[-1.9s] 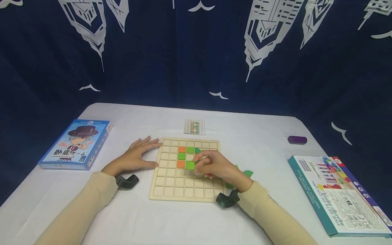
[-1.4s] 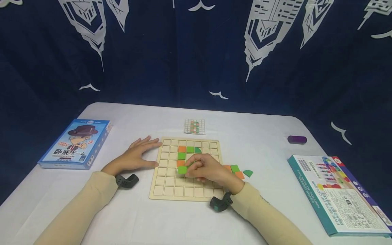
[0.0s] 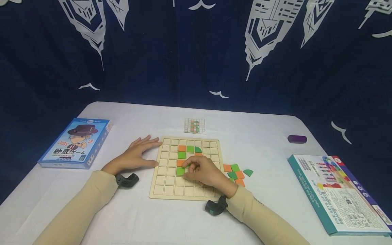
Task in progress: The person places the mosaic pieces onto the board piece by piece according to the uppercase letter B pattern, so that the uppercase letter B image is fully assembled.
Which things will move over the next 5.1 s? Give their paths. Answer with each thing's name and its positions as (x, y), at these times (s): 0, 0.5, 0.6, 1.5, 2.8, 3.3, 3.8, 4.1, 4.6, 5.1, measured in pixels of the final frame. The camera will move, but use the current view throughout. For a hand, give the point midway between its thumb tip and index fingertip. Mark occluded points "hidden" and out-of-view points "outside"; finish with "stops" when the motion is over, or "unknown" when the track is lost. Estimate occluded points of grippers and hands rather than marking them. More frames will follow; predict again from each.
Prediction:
orange square tile: (227, 168) (227, 168) (227, 168) (227, 168) (227, 168) (229, 160) (232, 155) stops
right hand: (187, 173) (193, 174) (197, 172) (230, 156) (232, 160) (234, 158) (239, 151) (238, 155) stops

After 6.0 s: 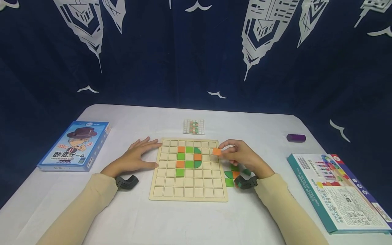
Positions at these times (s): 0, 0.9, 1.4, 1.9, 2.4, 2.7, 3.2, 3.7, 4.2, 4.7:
orange square tile: (217, 152) (198, 156) (189, 164) (190, 165) (190, 171) stops
right hand: (223, 154) (205, 159) (197, 166) (197, 167) (197, 172) (196, 174) (196, 174) (201, 170) (224, 166) (244, 166)

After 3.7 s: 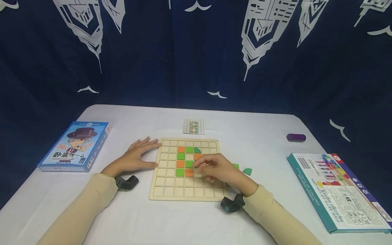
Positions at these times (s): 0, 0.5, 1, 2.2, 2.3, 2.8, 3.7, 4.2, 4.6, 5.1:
dark green quarter-circle tile: (247, 171) (247, 171) (247, 171) (247, 170) (247, 170) (246, 166) (232, 160) (217, 160) (209, 162) (202, 167)
right hand: (201, 170) (224, 166) (244, 165) (251, 172) (251, 172) (249, 168) (236, 161) (223, 161) (216, 163) (208, 168)

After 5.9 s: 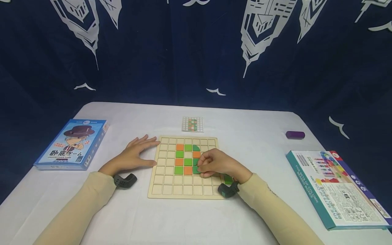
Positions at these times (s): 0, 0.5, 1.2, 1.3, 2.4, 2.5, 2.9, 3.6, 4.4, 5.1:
orange square tile: (238, 180) (238, 180) (238, 180) (238, 180) (238, 180) (238, 181) (240, 182) (238, 181) (233, 170) (214, 167)
right hand: (202, 171) (203, 171) (219, 165) (221, 165) (243, 178) (243, 181) (245, 184) (245, 182) (239, 171) (220, 170)

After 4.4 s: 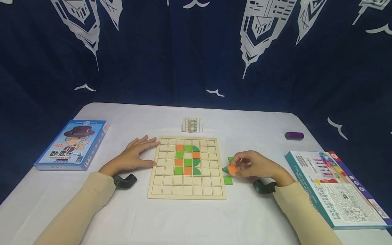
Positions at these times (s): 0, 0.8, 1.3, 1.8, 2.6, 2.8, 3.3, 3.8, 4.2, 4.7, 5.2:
orange square tile: (232, 170) (213, 167) (200, 171) (188, 175) (179, 178) stops
right hand: (238, 172) (220, 170) (206, 173) (194, 177) (186, 179) (185, 180) (185, 182) (184, 181) (199, 166) (221, 153) (237, 147)

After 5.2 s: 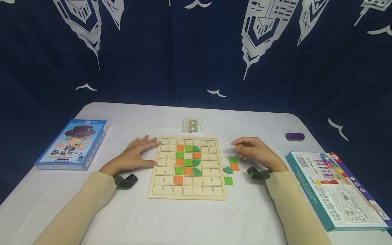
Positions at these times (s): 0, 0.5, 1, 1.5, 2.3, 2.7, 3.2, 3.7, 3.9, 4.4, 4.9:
light green square tile: (233, 161) (233, 161) (233, 161) (232, 160) (231, 155) (228, 151) (216, 153) (203, 160) (198, 163) (185, 171) (181, 176)
right hand: (238, 148) (241, 151) (242, 159) (240, 161) (239, 157) (236, 153) (225, 155) (212, 162) (207, 165) (194, 174) (189, 180)

